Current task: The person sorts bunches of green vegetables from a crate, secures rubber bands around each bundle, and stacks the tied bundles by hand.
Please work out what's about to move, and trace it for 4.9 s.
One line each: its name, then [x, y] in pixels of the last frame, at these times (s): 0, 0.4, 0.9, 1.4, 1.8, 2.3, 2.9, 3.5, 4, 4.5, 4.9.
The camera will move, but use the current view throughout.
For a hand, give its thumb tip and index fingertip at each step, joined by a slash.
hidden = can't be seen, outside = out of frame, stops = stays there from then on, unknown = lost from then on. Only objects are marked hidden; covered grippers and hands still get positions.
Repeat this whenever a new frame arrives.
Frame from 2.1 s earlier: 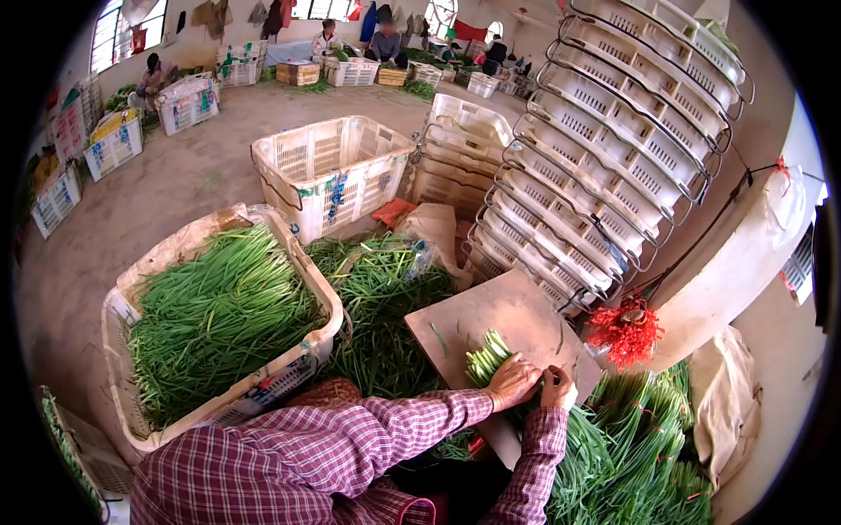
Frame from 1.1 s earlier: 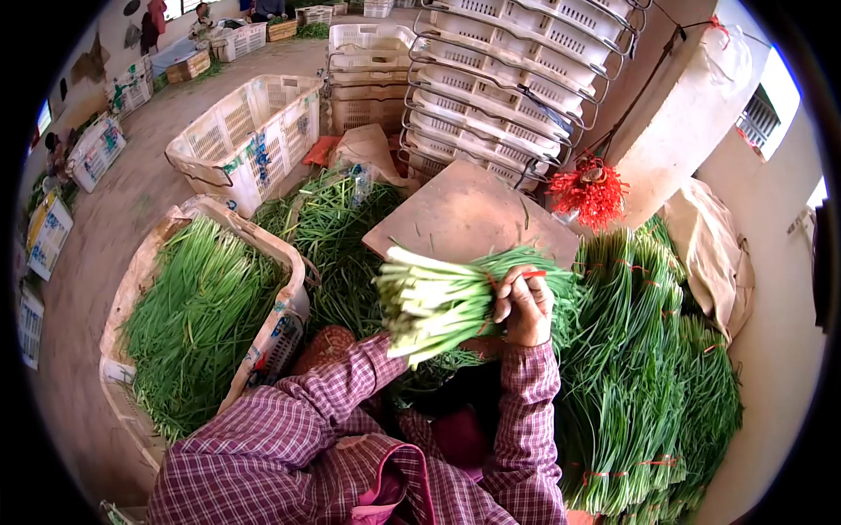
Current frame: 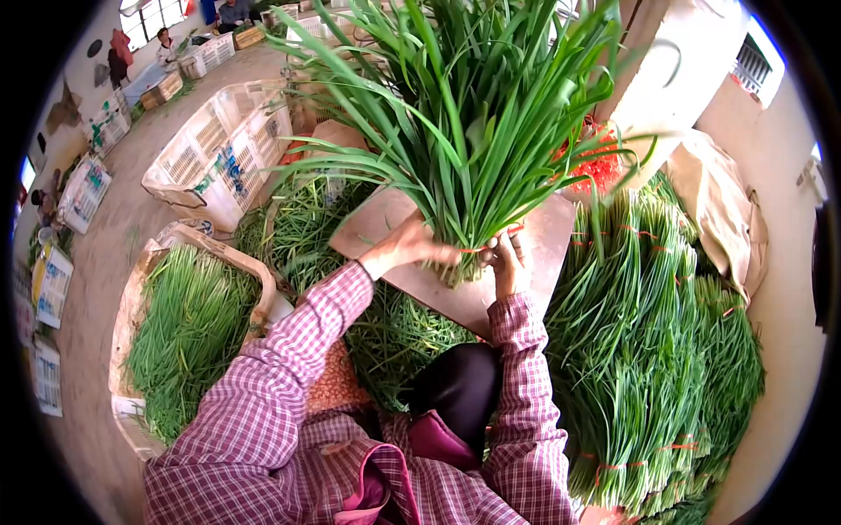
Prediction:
bundle of green chives: [480, 151] [532, 138] [578, 200] [548, 283] [545, 295] [533, 285] [542, 289] [529, 293] [529, 296] [495, 299] [419, 246]
red plastic tie: [484, 245] [502, 236] [501, 253] [521, 259] [500, 269] [500, 244] [496, 264] [481, 304] [448, 303] [385, 297] [370, 362]
left hand: [454, 262]/[447, 197] [513, 222]/[508, 163] [581, 187]/[577, 167] [484, 292]/[512, 238] [473, 308]/[482, 259] [477, 271]/[484, 253] [477, 289]/[482, 258] [479, 293]/[483, 260] [454, 296]/[467, 260] [407, 300]/[395, 260] [386, 366]/[389, 308]
right hand: [503, 234]/[496, 232] [541, 223]/[531, 218] [533, 262]/[527, 256] [526, 261]/[519, 260] [508, 232]/[500, 229] [510, 221]/[502, 219] [499, 223]/[491, 226] [462, 316]/[457, 313] [504, 298]/[510, 288] [347, 354]/[345, 351] [425, 323]/[461, 273]

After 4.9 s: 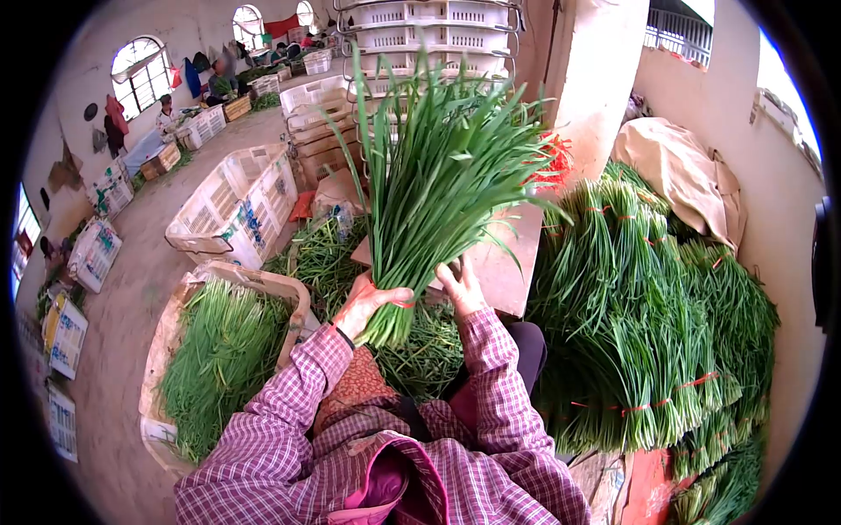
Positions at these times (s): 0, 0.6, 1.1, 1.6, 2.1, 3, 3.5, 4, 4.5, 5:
bundle of green chives: [420, 217] [394, 245] [390, 243] [426, 278] [360, 283] [374, 298] [376, 297] [378, 295] [382, 293] [366, 275]
red plastic tie: [398, 303] [397, 346] [378, 342] [425, 353] [358, 374] [370, 400] hidden hidden hidden [369, 360]
left hand: [410, 296]/[406, 265] [372, 277]/[372, 265] [377, 271]/[372, 252] [338, 290]/[368, 301] [332, 299]/[363, 297] [351, 310]/[379, 310] unknown
right hand: [433, 266]/[453, 241] [427, 262]/[438, 246] [420, 297]/[439, 279] [447, 296]/[406, 294] [369, 319]/[368, 306] [436, 254]/[449, 235] [477, 206]/[483, 202] [502, 179]/[506, 177] [454, 253]/[462, 247] [501, 288]/[526, 266]

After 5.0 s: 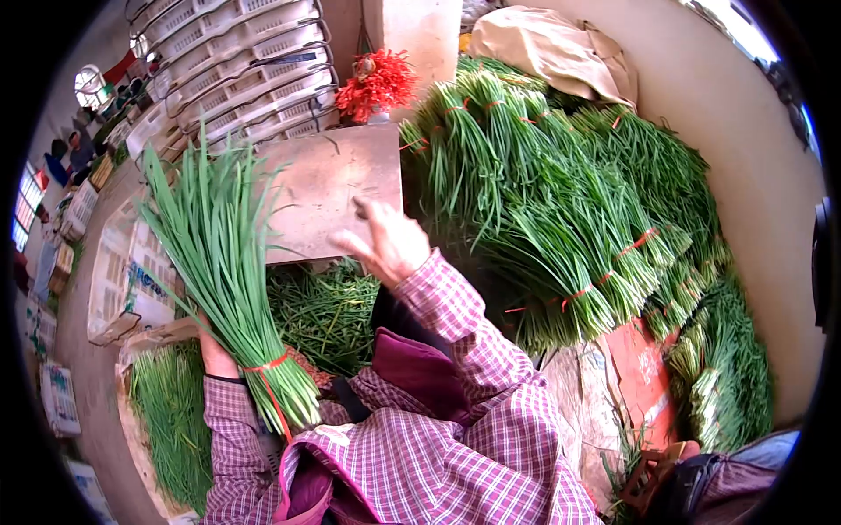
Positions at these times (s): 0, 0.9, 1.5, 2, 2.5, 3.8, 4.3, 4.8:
bundle of green chives: [230, 282] [455, 138] [648, 122] [633, 217] [632, 219] [599, 186] hidden hidden
red plastic tie: [267, 365] hidden hidden [637, 252] [645, 247] hidden hidden hidden
red plastic tie: hidden hidden hidden hidden hidden [410, 204] [380, 163] [300, 221]
left hand: [199, 308]/[219, 295] [474, 150]/[482, 147] [505, 131]/[519, 149] [315, 206]/[327, 212] [295, 248]/[308, 252] [237, 398]/[243, 399] [241, 426]/[242, 421] [193, 472]/[196, 467]
right hand: [329, 242]/[360, 202] [495, 236]/[544, 139] [668, 185]/[691, 145] [638, 253]/[658, 224] [640, 246]/[654, 215] [401, 213]/[400, 216] [402, 137]/[399, 131] [290, 195]/[298, 189]

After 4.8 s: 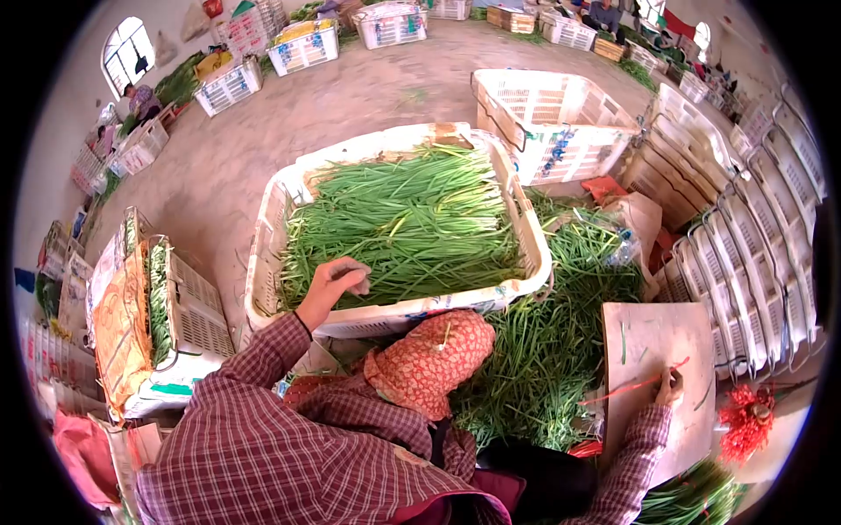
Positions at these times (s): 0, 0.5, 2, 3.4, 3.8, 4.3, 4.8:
loose bunch of green chives: hidden [427, 176] [439, 173] [434, 201] [436, 198] [451, 191] [442, 194]
left hand: [361, 273]/[368, 274] [455, 174]/[447, 150] [433, 197]/[432, 167] [459, 178]/[470, 155] [470, 180]/[477, 168] [463, 169]/[462, 170] [454, 135]/[473, 158]
right hand: [665, 367]/[668, 369] [668, 390]/[673, 388] [435, 179]/[478, 156] [427, 192]/[435, 187] [426, 188]/[435, 182] [452, 177]/[468, 172] [442, 181]/[447, 177]

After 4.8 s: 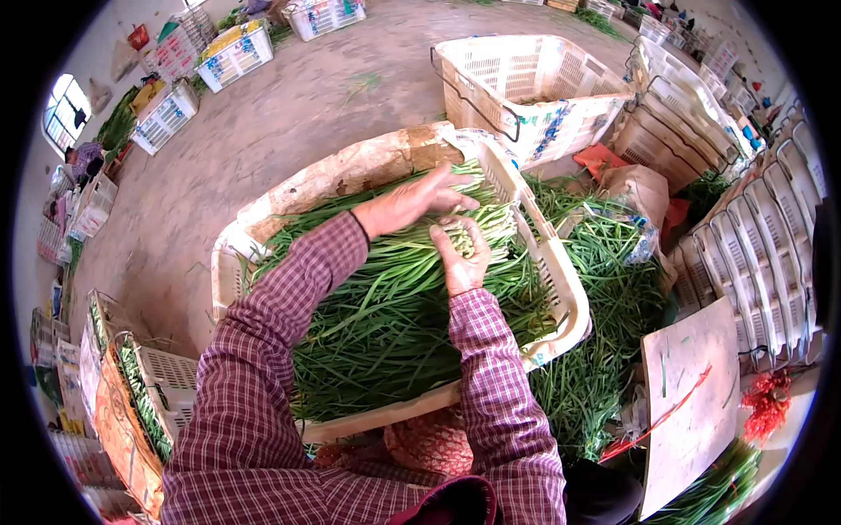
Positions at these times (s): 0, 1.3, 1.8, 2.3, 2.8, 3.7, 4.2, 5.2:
loose bunch of green chives: [440, 249] outside [505, 455] [465, 437] [478, 448] [509, 462] [496, 447] [468, 424]
left hand: [446, 163]/[474, 184] outside/[684, 490] [461, 469]/[482, 456] [431, 434]/[472, 432] [450, 497]/[473, 456] [433, 517]/[459, 480] [429, 505]/[455, 457] [403, 474]/[421, 425]

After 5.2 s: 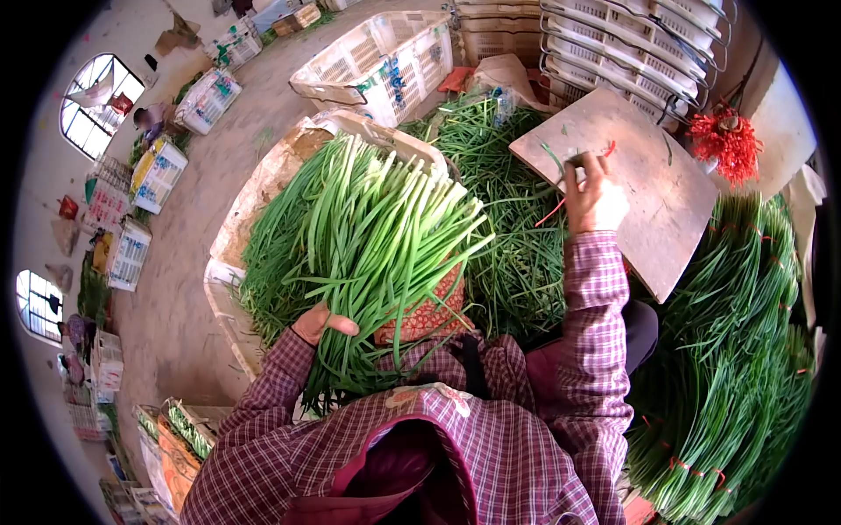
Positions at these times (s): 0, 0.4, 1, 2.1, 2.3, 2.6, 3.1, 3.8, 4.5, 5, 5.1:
loose bunch of green chives: [378, 262] [373, 256] [362, 262] [367, 276] [366, 278] [359, 282] [363, 285] [356, 279] stops
left hand: [338, 311]/[358, 291] [340, 325]/[366, 306] [330, 327]/[345, 283] [337, 271]/[366, 250] [335, 269]/[365, 253] [331, 273]/[360, 257] [336, 273]/[367, 258] [323, 268]/[354, 250] [321, 266]/[352, 247] [326, 272]/[343, 242] [327, 272]/[344, 243]
right hand: [568, 167]/[575, 170] [439, 273]/[450, 208] [571, 215]/[574, 193] [452, 244]/[465, 234] [464, 232]/[472, 227] [520, 226]/[535, 217] [432, 233]/[439, 226] [435, 244]/[466, 250] [463, 229]/[459, 215] [482, 239]/[472, 232] [463, 256]/[447, 248]

